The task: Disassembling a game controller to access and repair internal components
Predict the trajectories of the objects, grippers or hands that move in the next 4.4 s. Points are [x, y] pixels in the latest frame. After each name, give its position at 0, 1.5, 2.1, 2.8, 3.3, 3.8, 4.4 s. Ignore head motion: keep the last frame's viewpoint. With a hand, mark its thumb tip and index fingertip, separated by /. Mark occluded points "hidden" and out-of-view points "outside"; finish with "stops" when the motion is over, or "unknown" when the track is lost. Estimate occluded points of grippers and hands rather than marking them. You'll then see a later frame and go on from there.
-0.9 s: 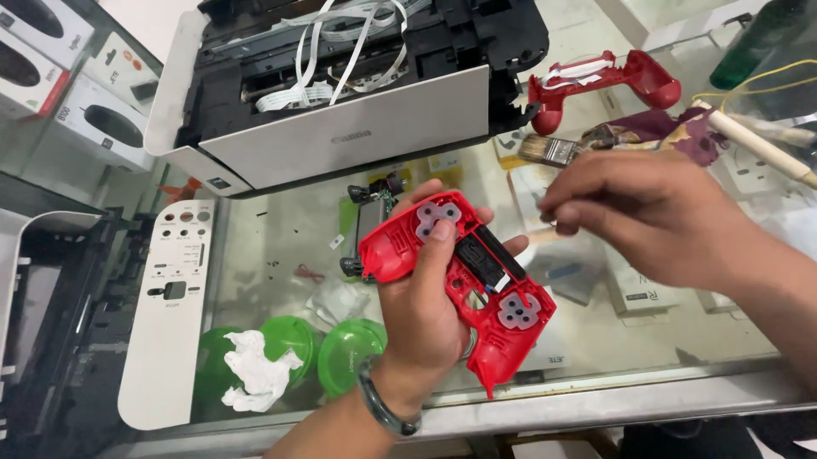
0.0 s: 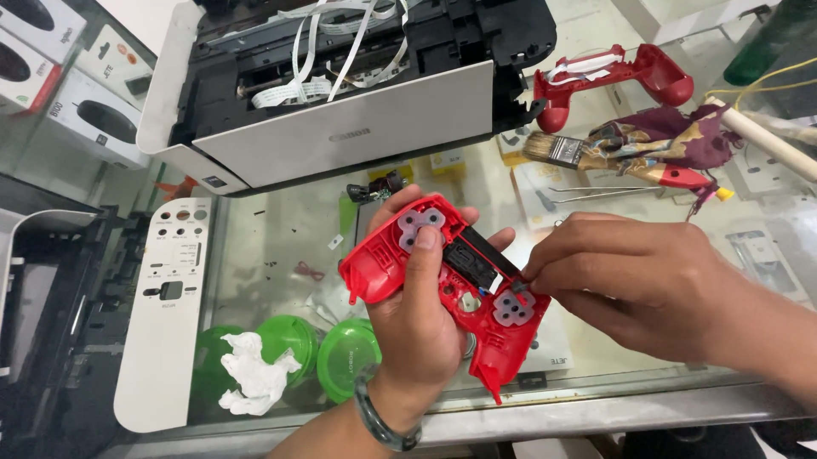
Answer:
red game controller front shell: [457, 275] [456, 275] [470, 280] [476, 283] [472, 275] [472, 273] [461, 271]
left hand: [427, 229]/[421, 197] [426, 235]/[418, 199] [446, 250]/[433, 212] [455, 247]/[442, 212] [441, 234]/[436, 202] [442, 233]/[435, 201] [427, 230]/[421, 200]
right hand: [550, 284]/[541, 291] [545, 283]/[537, 271] [541, 293]/[535, 276] [533, 289]/[539, 280] [545, 290]/[527, 281] [547, 279]/[533, 267] [525, 279]/[524, 275]

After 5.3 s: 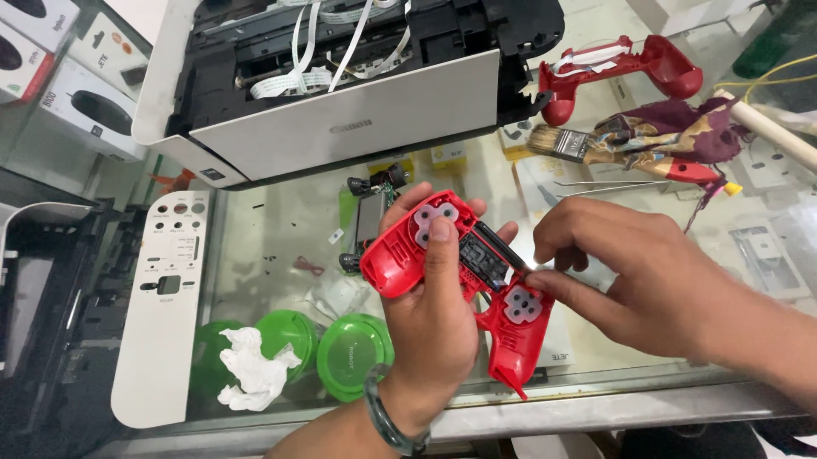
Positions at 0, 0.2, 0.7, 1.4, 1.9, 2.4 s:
red game controller front shell: [471, 269] [475, 270] [471, 270] [487, 264] [502, 238] [502, 218]
left hand: [439, 225]/[434, 193] [443, 224]/[441, 194] [432, 222]/[432, 192] [453, 218]/[451, 187] [507, 238]/[503, 232] [498, 236]/[502, 211]
right hand: [533, 278]/[544, 265] [532, 284]/[529, 265] [540, 269]/[531, 272] [540, 273]/[527, 273] [569, 247]/[544, 248] [575, 214]/[550, 216]

